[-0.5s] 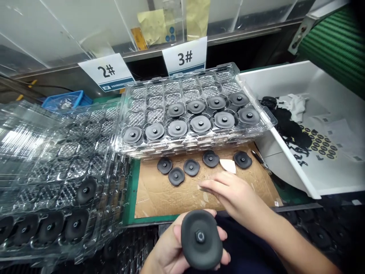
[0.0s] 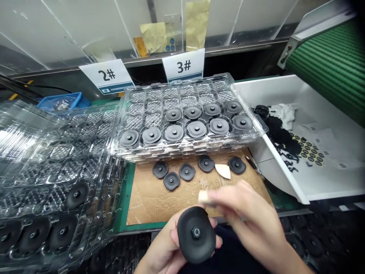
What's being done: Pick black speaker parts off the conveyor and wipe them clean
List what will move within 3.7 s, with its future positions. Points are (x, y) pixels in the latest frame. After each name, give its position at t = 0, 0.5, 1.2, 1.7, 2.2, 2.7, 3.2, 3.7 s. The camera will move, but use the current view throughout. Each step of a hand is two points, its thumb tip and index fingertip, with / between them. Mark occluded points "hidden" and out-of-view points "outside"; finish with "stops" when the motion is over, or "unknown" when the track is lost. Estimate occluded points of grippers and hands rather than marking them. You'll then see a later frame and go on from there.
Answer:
black speaker part: (196, 234) (186, 220) (174, 205) (178, 215) (173, 216) (169, 217) (186, 213) (196, 235)
cream wedge sponge: (206, 198) (184, 192) (175, 225) (193, 208) (181, 203) (205, 193) stops
right hand: (214, 208)/(201, 199) (197, 202)/(184, 201) (181, 219)/(164, 218) (197, 212)/(180, 206) (187, 214)/(169, 219) (216, 194)/(210, 192) (217, 207)/(211, 207) (205, 243)/(203, 238)

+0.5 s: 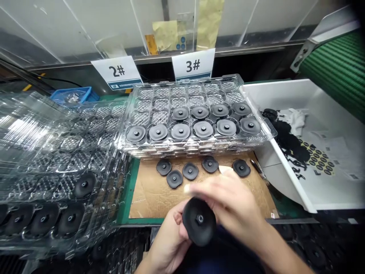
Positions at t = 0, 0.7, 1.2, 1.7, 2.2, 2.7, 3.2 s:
black speaker part: (191, 217) (179, 201) (184, 211) (179, 211) (175, 212) (192, 210) (201, 232)
cream wedge sponge: (190, 189) (181, 220) (199, 206) (188, 199) (208, 193) stops
right hand: (204, 200)/(191, 197) (187, 215)/(171, 212) (203, 209)/(187, 202) (194, 211)/(176, 213) (220, 195)/(213, 192) (222, 207)/(215, 207) (210, 240)/(208, 235)

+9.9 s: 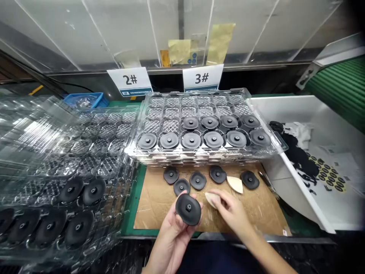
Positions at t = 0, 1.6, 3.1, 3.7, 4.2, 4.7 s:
black speaker part: (188, 209) outside (201, 217) (209, 220) (203, 216) (199, 207)
cream wedge sponge: (212, 199) (211, 226) (188, 219) (219, 219) (205, 233) (215, 210)
left hand: (182, 213)/(184, 193) (236, 263)/(243, 252) (203, 231)/(194, 196) (208, 240)/(199, 195) (202, 227)/(192, 189) (195, 216)/(187, 186)
right hand: (211, 199)/(206, 194) (237, 239)/(216, 232) (214, 234)/(200, 218) (239, 237)/(225, 225) (231, 231)/(217, 220) (221, 211)/(214, 202)

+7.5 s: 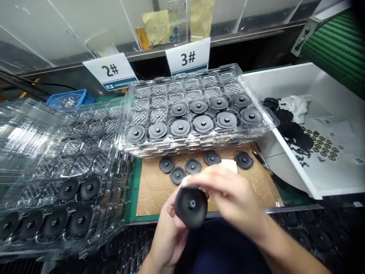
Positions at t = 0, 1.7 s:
cream wedge sponge: (187, 181) (193, 217)
right hand: (205, 191)/(190, 192) (205, 216)/(188, 225)

